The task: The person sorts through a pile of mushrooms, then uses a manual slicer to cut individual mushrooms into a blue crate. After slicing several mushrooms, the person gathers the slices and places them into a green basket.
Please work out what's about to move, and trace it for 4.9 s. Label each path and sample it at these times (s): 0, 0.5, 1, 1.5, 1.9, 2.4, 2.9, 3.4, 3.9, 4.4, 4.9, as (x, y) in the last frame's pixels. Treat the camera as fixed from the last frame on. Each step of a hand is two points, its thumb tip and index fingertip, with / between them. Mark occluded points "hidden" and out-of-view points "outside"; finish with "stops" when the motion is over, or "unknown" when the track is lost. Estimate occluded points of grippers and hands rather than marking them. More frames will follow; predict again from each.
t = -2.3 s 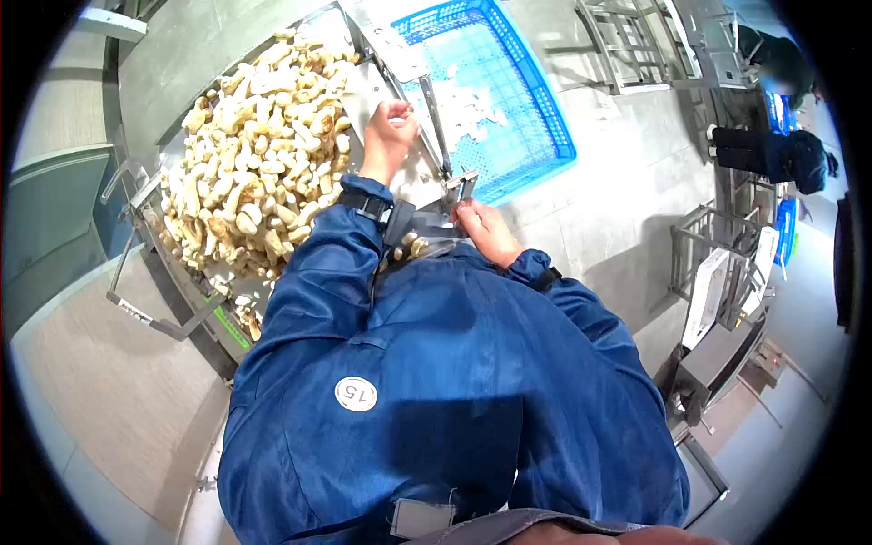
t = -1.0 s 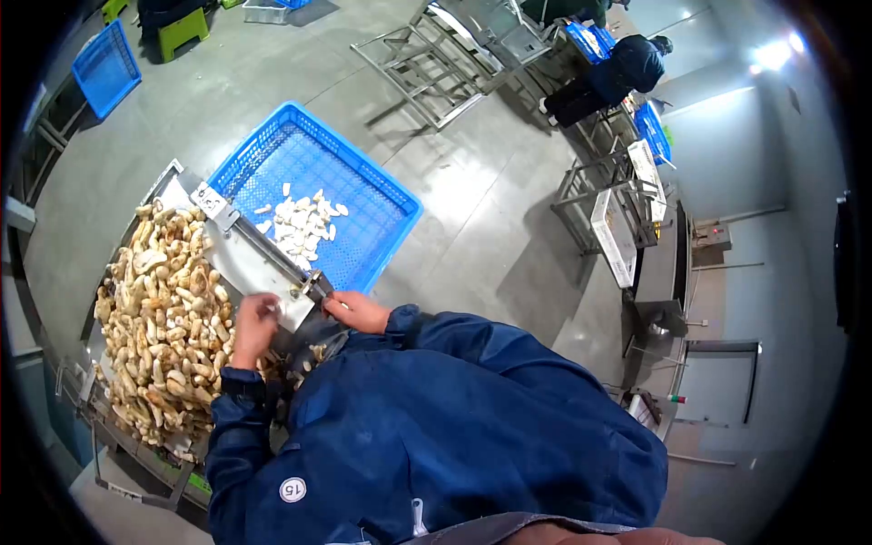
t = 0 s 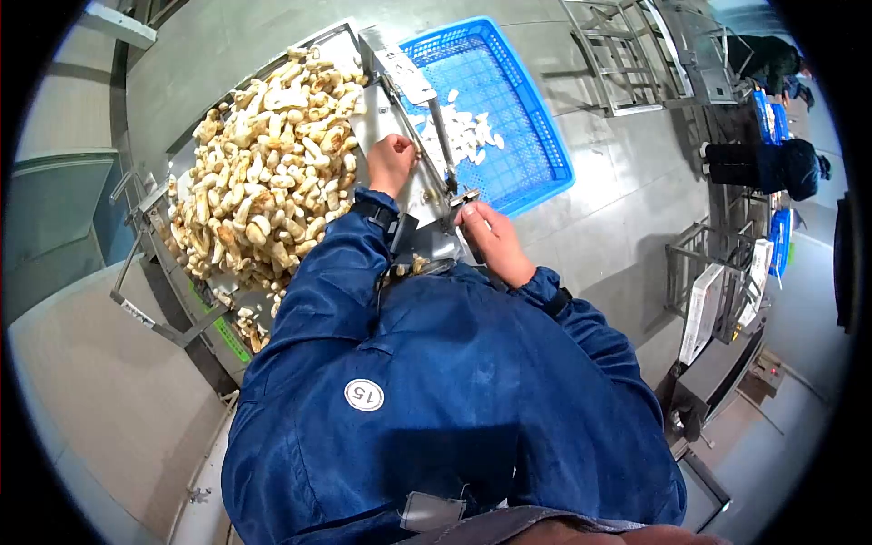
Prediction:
metal slicer blade lever: (437, 123) (443, 124) (447, 120) (425, 133) (423, 128) (437, 122) (439, 124) (441, 124) (422, 143) (422, 135) (436, 122)
small pale mushroom: hidden hidden hidden (375, 228) (378, 149) (408, 144) (412, 144) hidden hidden hidden hidden
slender pale mushroom: hidden hidden hidden hidden hidden hidden hidden hidden hidden (379, 210) (392, 140)
left hand: (412, 145)/(411, 147) (410, 133)/(411, 131) (360, 252)/(362, 246) (372, 245)/(375, 237) (380, 152)/(379, 142) (401, 138)/(402, 136) (409, 141)/(407, 141) (390, 140)/(391, 131) (365, 244)/(366, 243) (383, 217)/(377, 199) (405, 142)/(390, 129)
right hand: (466, 213)/(457, 230) (462, 225)/(454, 238) stops

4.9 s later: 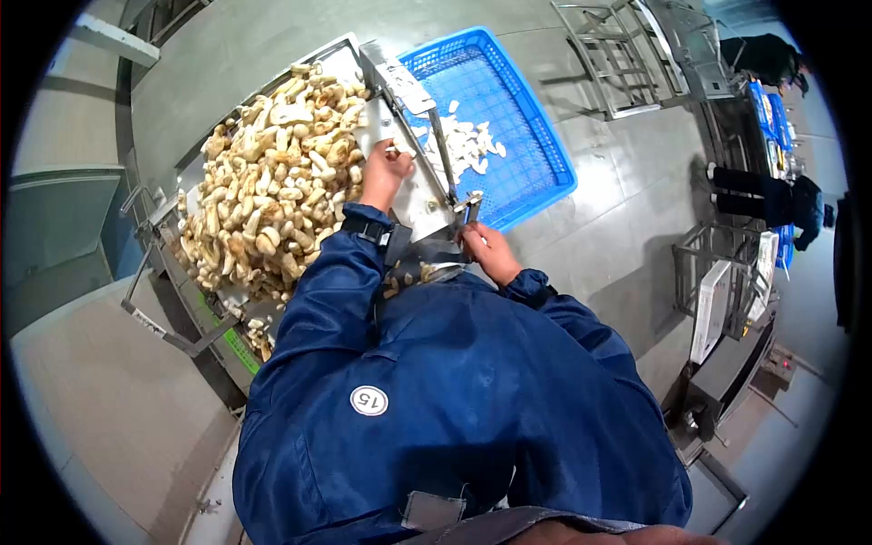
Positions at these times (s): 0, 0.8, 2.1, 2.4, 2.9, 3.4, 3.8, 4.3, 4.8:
slender pale mushroom: (396, 151) (409, 155) (419, 152) (418, 154) hidden hidden hidden hidden hidden
tan-capped mushroom: hidden hidden hidden hidden hidden hidden (376, 243) (374, 216) (374, 216)
left hand: (409, 152)/(395, 141) (417, 153)/(406, 149) (414, 150)/(409, 146) (415, 146)/(415, 150) (360, 191)/(360, 182) (366, 277)/(363, 275) (371, 246)/(370, 231) (324, 228)/(322, 217) (363, 236)/(348, 231)
right hand: (465, 232)/(457, 241) (467, 229)/(462, 241) (470, 212)/(464, 222) (465, 233)/(460, 241) stops

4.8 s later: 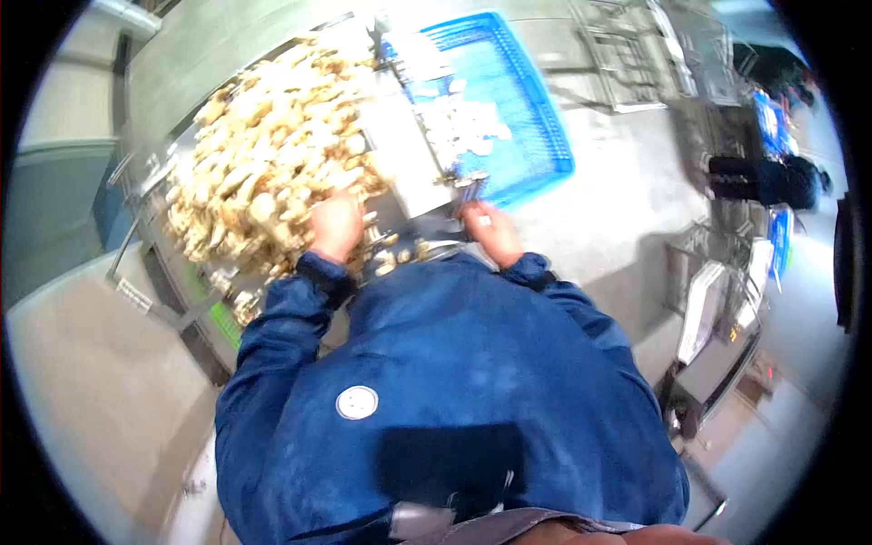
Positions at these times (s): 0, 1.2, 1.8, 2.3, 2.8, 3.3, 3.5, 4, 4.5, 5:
cream mushroom: (358, 198) (417, 123) (413, 127) (417, 125) (417, 126) (418, 123) (415, 122) (414, 121) hidden hidden
left hand: (360, 209)/(344, 202) (419, 133)/(412, 143) (418, 126)/(407, 125) (415, 128)/(408, 122) (416, 125)/(410, 119) (417, 125)/(411, 118) (417, 125)/(414, 119) (414, 123)/(408, 118) (403, 104)/(396, 94) (386, 182)/(368, 160)
right hand: (466, 210)/(458, 217) (467, 208)/(460, 216) (469, 204)/(464, 213) (477, 186)/(469, 196) (480, 183)/(471, 202) (480, 177)/(469, 196) (467, 203)/(460, 216) stops

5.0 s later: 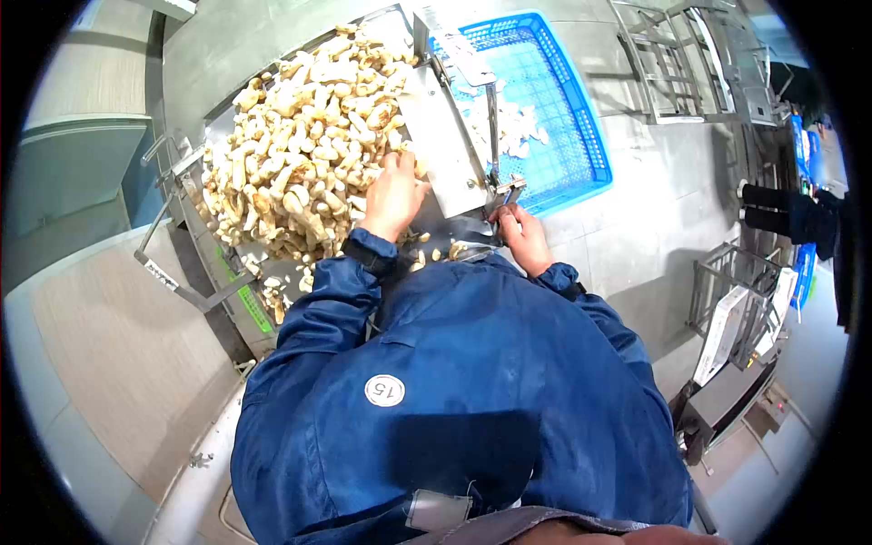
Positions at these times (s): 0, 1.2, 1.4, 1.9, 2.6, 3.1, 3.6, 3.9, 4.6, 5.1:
cream mushroom: (407, 153) (455, 126) (456, 129) (459, 128) (458, 133) (462, 133) (463, 137) hidden hidden hidden
thick tan mushroom: hidden hidden hidden hidden hidden hidden hidden hidden (392, 221) (451, 143)
left hand: (423, 182)/(406, 158) (454, 123)/(446, 123) (453, 130)/(447, 126) (454, 131)/(452, 129) (459, 130)/(455, 127) (459, 131)/(458, 130) (459, 122)/(461, 124) (401, 143)/(400, 136) (389, 240)/(388, 231) (439, 140)/(450, 137)
right hand: (502, 213)/(495, 222) (502, 215)/(496, 219) (501, 215)/(495, 221) (508, 203)/(498, 215) (505, 209)/(500, 223) (514, 200)/(505, 218) (505, 211)/(496, 224) stops

